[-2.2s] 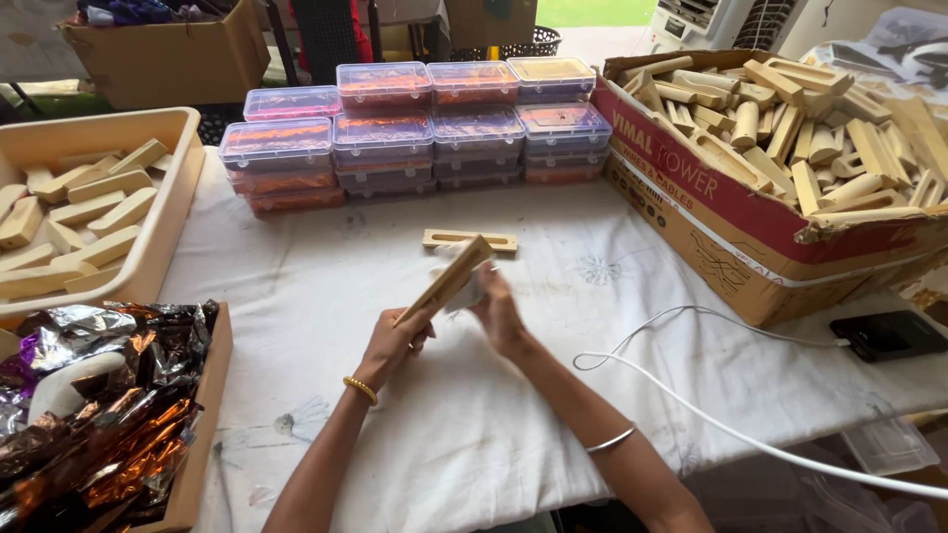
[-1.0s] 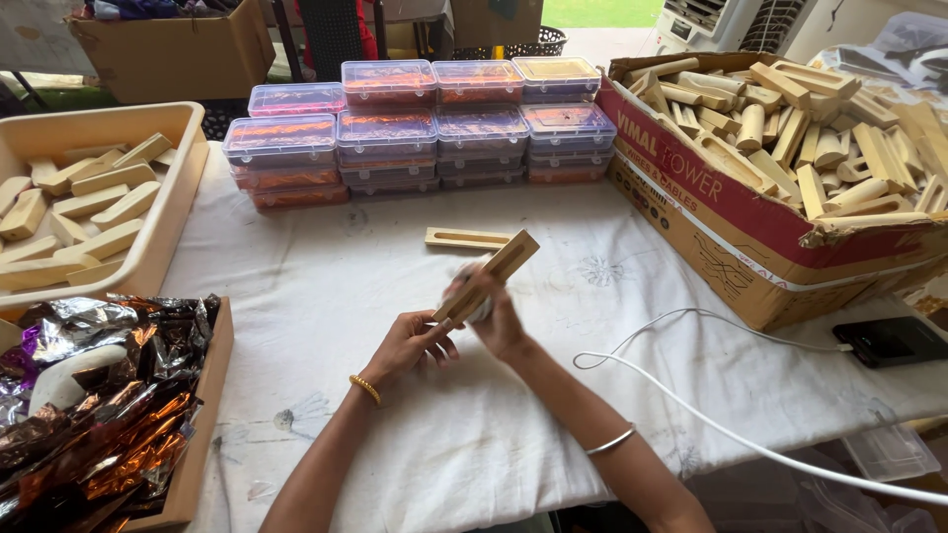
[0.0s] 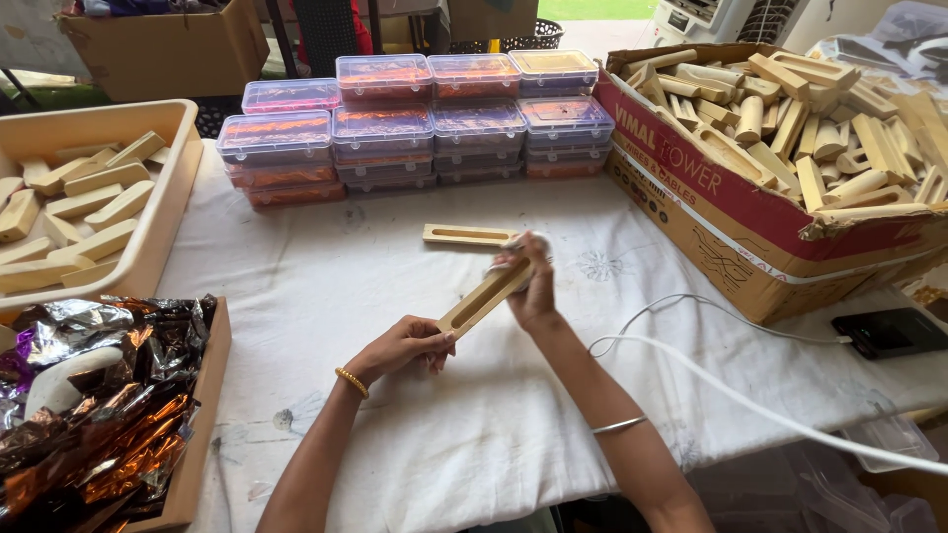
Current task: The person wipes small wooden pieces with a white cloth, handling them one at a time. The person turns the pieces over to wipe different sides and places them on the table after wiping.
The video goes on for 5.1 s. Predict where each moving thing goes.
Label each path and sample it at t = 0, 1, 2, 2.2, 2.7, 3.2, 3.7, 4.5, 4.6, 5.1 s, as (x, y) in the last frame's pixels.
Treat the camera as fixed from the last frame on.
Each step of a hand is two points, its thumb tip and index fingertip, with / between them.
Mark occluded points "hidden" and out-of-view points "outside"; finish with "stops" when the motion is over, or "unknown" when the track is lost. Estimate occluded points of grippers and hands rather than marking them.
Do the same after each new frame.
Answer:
slotted wooden piece: (486, 296) (430, 301) (443, 312) (439, 304) (423, 285) (442, 287) (455, 296) (440, 301) stops
white wiping cloth: (523, 261) (449, 308) (450, 310) (460, 303) (478, 283) (487, 285) (506, 268) (494, 274) (490, 279) (481, 281)
left hand: (452, 335)/(450, 353) (426, 294)/(397, 252) (459, 324)/(440, 284) (442, 308)/(419, 280) (382, 280)/(382, 273) (422, 296)/(413, 286) (437, 306)/(432, 288) (421, 300)/(413, 300) (424, 304)/(422, 318) (423, 301)/(410, 304)
right hand: (527, 236)/(516, 241) (421, 326)/(438, 312) (444, 314)/(444, 292) (450, 312)/(455, 286) (447, 304)/(462, 289) (500, 257)/(483, 283) (509, 253)/(494, 270) (488, 261)/(482, 272) (482, 267)/(479, 273) (484, 264)/(474, 276)

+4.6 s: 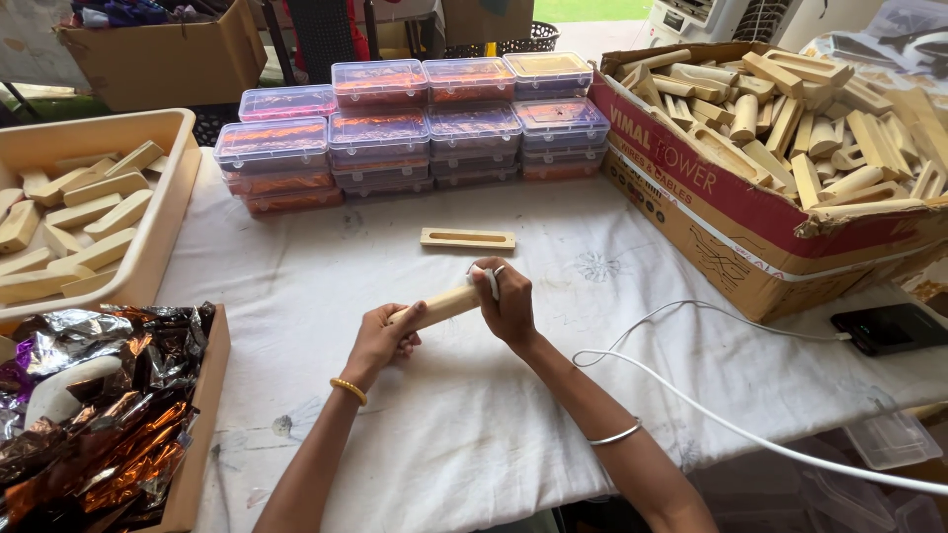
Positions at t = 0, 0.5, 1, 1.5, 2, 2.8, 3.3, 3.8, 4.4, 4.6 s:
white wiping cloth: (486, 278) (477, 281) (471, 287) (474, 286) (473, 288) (479, 268) (448, 293) (450, 296) (445, 297) (467, 282)
left hand: (421, 305)/(420, 319) (420, 303)/(407, 305) (421, 309)/(402, 296) (406, 295)/(405, 310) (407, 293)/(405, 311) (429, 315)/(411, 303) (429, 319)/(421, 295) (413, 319)/(399, 293) (430, 321)/(413, 283) (428, 314)/(415, 287)
right hand: (477, 267)/(475, 273) (480, 264)/(471, 276) (477, 271)/(468, 293) (464, 277)/(468, 273) (461, 284)/(465, 280) (475, 277)/(487, 255) (438, 302)/(444, 291) (458, 300)/(445, 292) (454, 301)/(450, 294) (487, 280)/(485, 273)

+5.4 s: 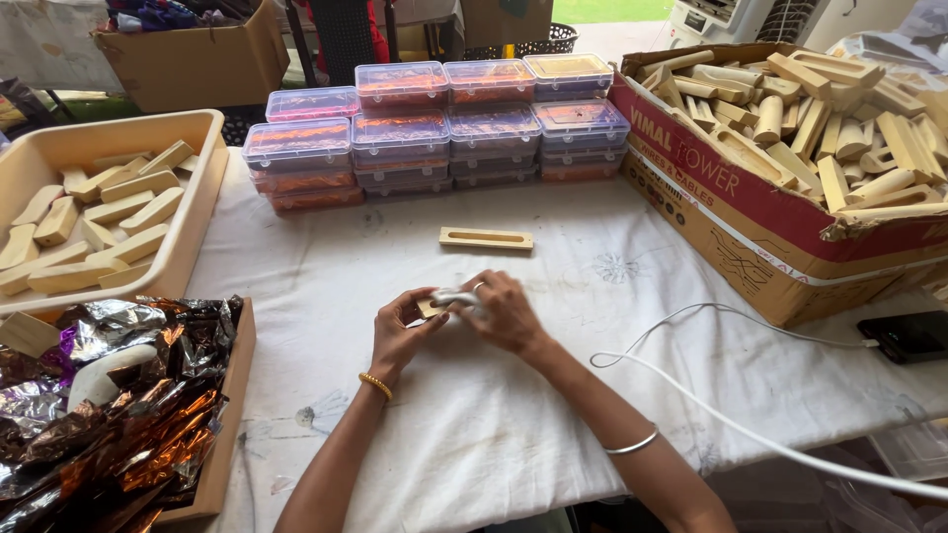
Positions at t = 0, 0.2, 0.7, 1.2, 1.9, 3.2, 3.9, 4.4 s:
white wiping cloth: (456, 298) (439, 304) (449, 301) (479, 290) (466, 294) (452, 303) stops
right hand: (455, 312)/(466, 299) (449, 312)/(447, 299) (442, 316)/(444, 307) (464, 301)/(490, 291) (455, 306)/(472, 296) (455, 322)/(451, 301) stops

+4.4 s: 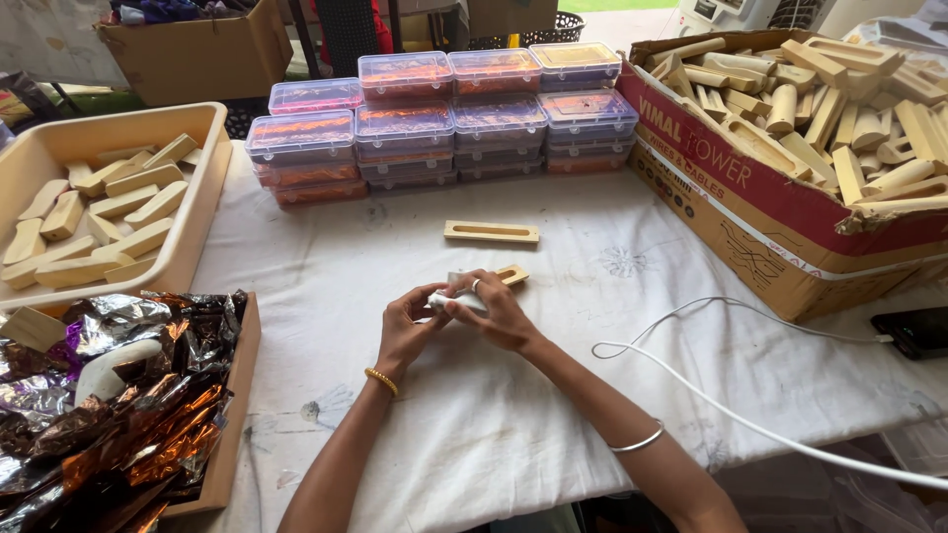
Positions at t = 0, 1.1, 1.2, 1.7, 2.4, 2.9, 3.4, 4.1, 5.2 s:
slotted wooden piece: (478, 290) (344, 262) stops
slotted wooden piece: (492, 231) (492, 231) (483, 232) (472, 232) (446, 285) (479, 291) stops
white wiping cloth: (456, 296) (507, 250) (505, 246) (492, 246) (470, 299) (464, 318) (472, 300) (491, 277) (458, 300)
left hand: (455, 310)/(446, 285) (348, 288)/(338, 277) (354, 295)/(341, 277) (414, 294)/(401, 267) (428, 308)/(412, 276) (441, 319)/(447, 293) (460, 325)/(447, 291) stops
right hand: (448, 307)/(451, 297) (515, 270)/(522, 232) (511, 270)/(521, 229) (511, 259)/(510, 237) (497, 302)/(481, 283) (487, 319)/(465, 298) (488, 316)/(477, 286) (512, 288)/(501, 269) (461, 326)/(468, 298)

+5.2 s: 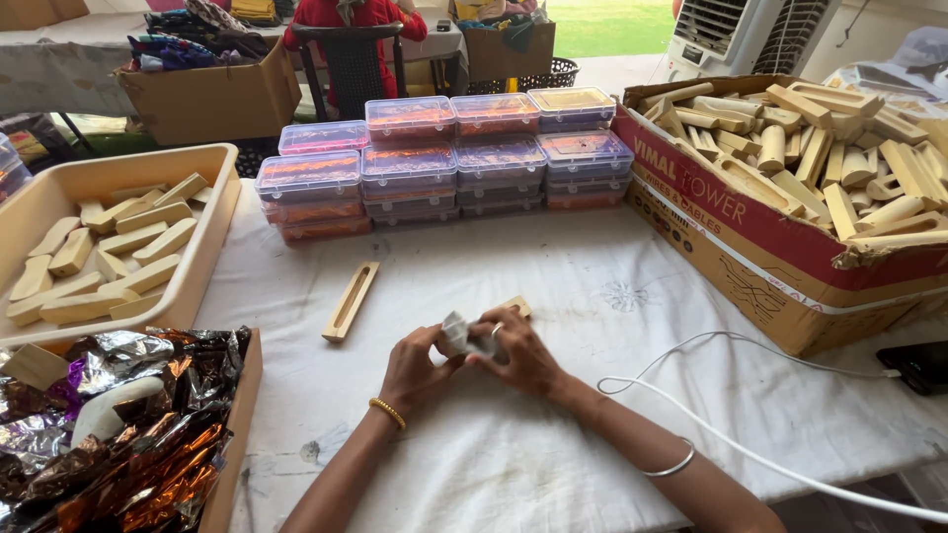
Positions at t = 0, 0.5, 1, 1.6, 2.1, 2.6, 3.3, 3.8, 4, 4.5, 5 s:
white wiping cloth: (464, 335) (499, 307) (511, 309) (504, 316) (492, 325) (486, 301) (468, 322) (491, 317) (467, 330) (487, 320) (512, 315)
left hand: (466, 357)/(454, 328) (465, 355)/(456, 322) (465, 353)/(453, 320) (466, 354)/(459, 323) (470, 353)/(455, 322) (465, 345)/(450, 305) (464, 348)/(451, 304) (461, 344)/(448, 303) (467, 347)/(464, 307) (464, 347)/(456, 310) (453, 334)/(447, 299)
right hand: (467, 362)/(474, 333) (494, 319)/(509, 302) (497, 311)/(511, 302) (497, 317)/(511, 306) (491, 329)/(497, 318) (500, 321)/(494, 302) (485, 332)/(478, 310) (495, 320)/(495, 300) (477, 341)/(470, 320) (495, 323)/(491, 304) (517, 309)/(519, 290)

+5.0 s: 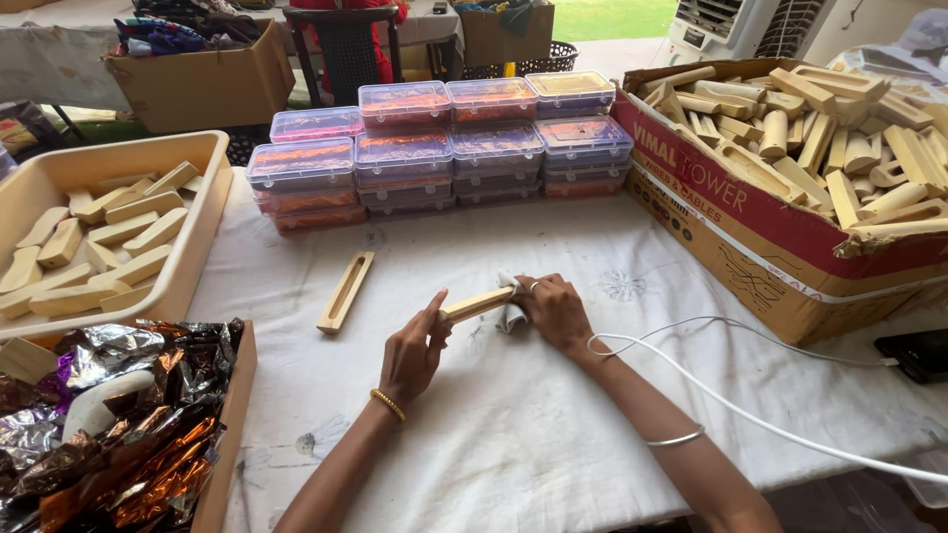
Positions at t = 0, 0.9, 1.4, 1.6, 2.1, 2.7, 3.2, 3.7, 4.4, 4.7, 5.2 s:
slotted wooden piece: (481, 303) (480, 309) (493, 318) (489, 314) (457, 305) (448, 297) (481, 294) (472, 292) (453, 286) (462, 291) (459, 292)
white wiping cloth: (510, 305) (501, 309) (471, 335) (489, 312) (490, 308) (450, 285) (445, 289) (449, 286) (470, 288) (437, 280) (473, 285)
left hand: (450, 323)/(444, 288) (443, 319)/(442, 305) (464, 340)/(466, 319) (452, 328)/(453, 310) (423, 303)/(419, 304) (417, 293)/(423, 298) (446, 308)/(445, 286) (438, 295)/(439, 289) (411, 288)/(417, 277) (418, 291)/(423, 268) (421, 291)/(423, 282)
right hand: (515, 298)/(516, 280) (501, 308)/(502, 290) (472, 342)/(477, 322) (488, 320)/(489, 300) (489, 301)/(487, 284) (459, 295)/(448, 274) (457, 307)/(447, 280) (455, 299)/(451, 273) (476, 286)/(476, 268) (451, 306)/(442, 282) (472, 273)/(475, 261)

